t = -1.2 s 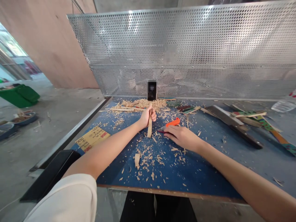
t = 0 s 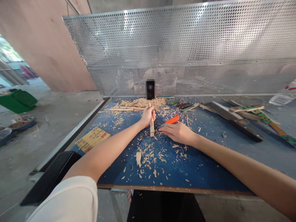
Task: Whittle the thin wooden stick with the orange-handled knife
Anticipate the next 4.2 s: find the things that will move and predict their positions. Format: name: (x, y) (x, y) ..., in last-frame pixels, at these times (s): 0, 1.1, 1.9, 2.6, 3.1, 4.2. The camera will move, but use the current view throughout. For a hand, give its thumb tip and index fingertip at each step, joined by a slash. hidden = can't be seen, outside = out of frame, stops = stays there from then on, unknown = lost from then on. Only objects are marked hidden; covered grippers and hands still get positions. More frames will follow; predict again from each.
thin wooden stick: (152, 122) (153, 121) (159, 119) (157, 118) (154, 115) (154, 114)
red and black pencil: (161, 130) (161, 127) (171, 120) (166, 124) (161, 131) (161, 123)
left hand: (155, 104)/(152, 109) (157, 105)/(157, 109) (167, 105)/(161, 111) (165, 107)/(159, 109) (161, 102)/(156, 107) (160, 100)/(155, 106)
right hand: (164, 133)/(159, 131) (166, 132)/(161, 128) (172, 120)/(166, 118) (169, 128)/(162, 125) (165, 132)/(161, 131) (163, 124)/(163, 124)

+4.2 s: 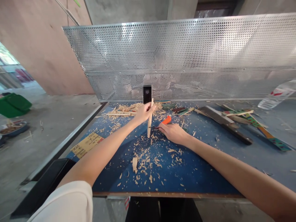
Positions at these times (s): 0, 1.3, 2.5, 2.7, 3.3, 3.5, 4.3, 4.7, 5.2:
orange-handled utility knife: (166, 122) (166, 112) (168, 113) stops
red and black pencil: (158, 128) hidden (157, 122) (154, 120) (159, 126) (157, 122) (155, 127) stops
left hand: (156, 106)/(151, 111) (149, 105)/(146, 111) (155, 105)/(147, 112) (157, 105)/(148, 115) (161, 103)/(152, 111) (162, 102)/(154, 112) (158, 100)/(151, 112) stops
right hand: (160, 129)/(160, 129) (166, 113)/(166, 114) (157, 122)/(161, 123) (156, 120)/(161, 121) (160, 125)/(162, 125) (159, 122)/(162, 123) (156, 127)/(160, 128) stops

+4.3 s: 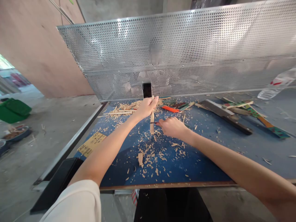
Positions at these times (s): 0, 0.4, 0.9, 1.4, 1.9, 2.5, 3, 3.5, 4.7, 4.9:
red and black pencil: (157, 123) (157, 122) (157, 122) (159, 131) (156, 123) (155, 122) (157, 123) (156, 124) (193, 124) (193, 124)
left hand: (160, 96)/(153, 109) (158, 97)/(152, 109) (160, 97)/(153, 109) (153, 96)/(149, 108) (158, 96)/(152, 108) (155, 96)/(150, 108) (155, 96)/(150, 107) (155, 96)/(150, 108) (155, 98)/(151, 110) (156, 99)/(152, 112)
right hand: (158, 123)/(162, 124) (158, 122)/(161, 123) (158, 122)/(161, 125) (159, 127)/(163, 130) (158, 122)/(161, 124) (158, 125)/(160, 126) (156, 122)/(160, 124) (156, 123)/(159, 123) (168, 108)/(168, 108) unknown

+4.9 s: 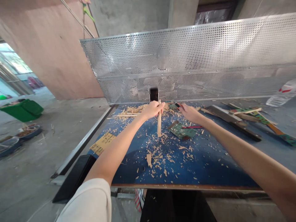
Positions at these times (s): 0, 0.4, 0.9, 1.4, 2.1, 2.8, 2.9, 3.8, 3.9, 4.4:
orange-handled utility knife: (175, 111) (178, 122) (176, 123) (176, 123) (173, 123) (170, 124) (171, 123) (170, 125) (170, 122) (169, 124)

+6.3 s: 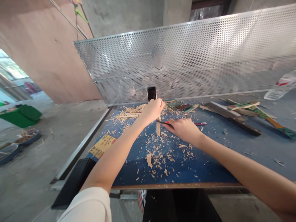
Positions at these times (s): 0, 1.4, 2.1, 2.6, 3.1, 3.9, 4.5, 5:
left hand: (160, 103)/(161, 108) (157, 101)/(157, 107) (151, 101)/(151, 107) (153, 101)/(152, 106) (157, 101)/(156, 107) (163, 98)/(159, 113) (162, 95)/(157, 107) (159, 95)/(155, 107)
right hand: (165, 126)/(171, 126) (164, 125)/(169, 126) (161, 126)/(166, 131) (161, 126)/(168, 131) (164, 126)/(168, 126) (164, 129)/(170, 128) stops

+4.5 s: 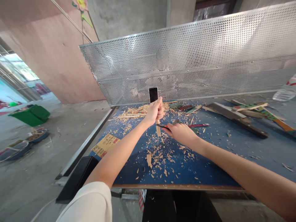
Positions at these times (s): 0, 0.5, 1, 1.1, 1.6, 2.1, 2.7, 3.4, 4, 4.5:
thin wooden stick: (158, 120) (156, 121) (158, 126) (158, 125) (159, 120) (157, 120) (160, 120) stops
orange-handled utility knife: (167, 128) (168, 126) (167, 130) (166, 129) (168, 130) (169, 128) (171, 128) (170, 134) (169, 138) (170, 132)
right hand: (164, 129)/(170, 129) (165, 128)/(171, 129) (164, 130)/(170, 130) (163, 130)/(169, 130) (165, 130)/(172, 130) (165, 129)/(171, 130) (167, 129)/(172, 131) (167, 136)/(173, 134) (167, 137)/(173, 137) (167, 135)/(173, 135)

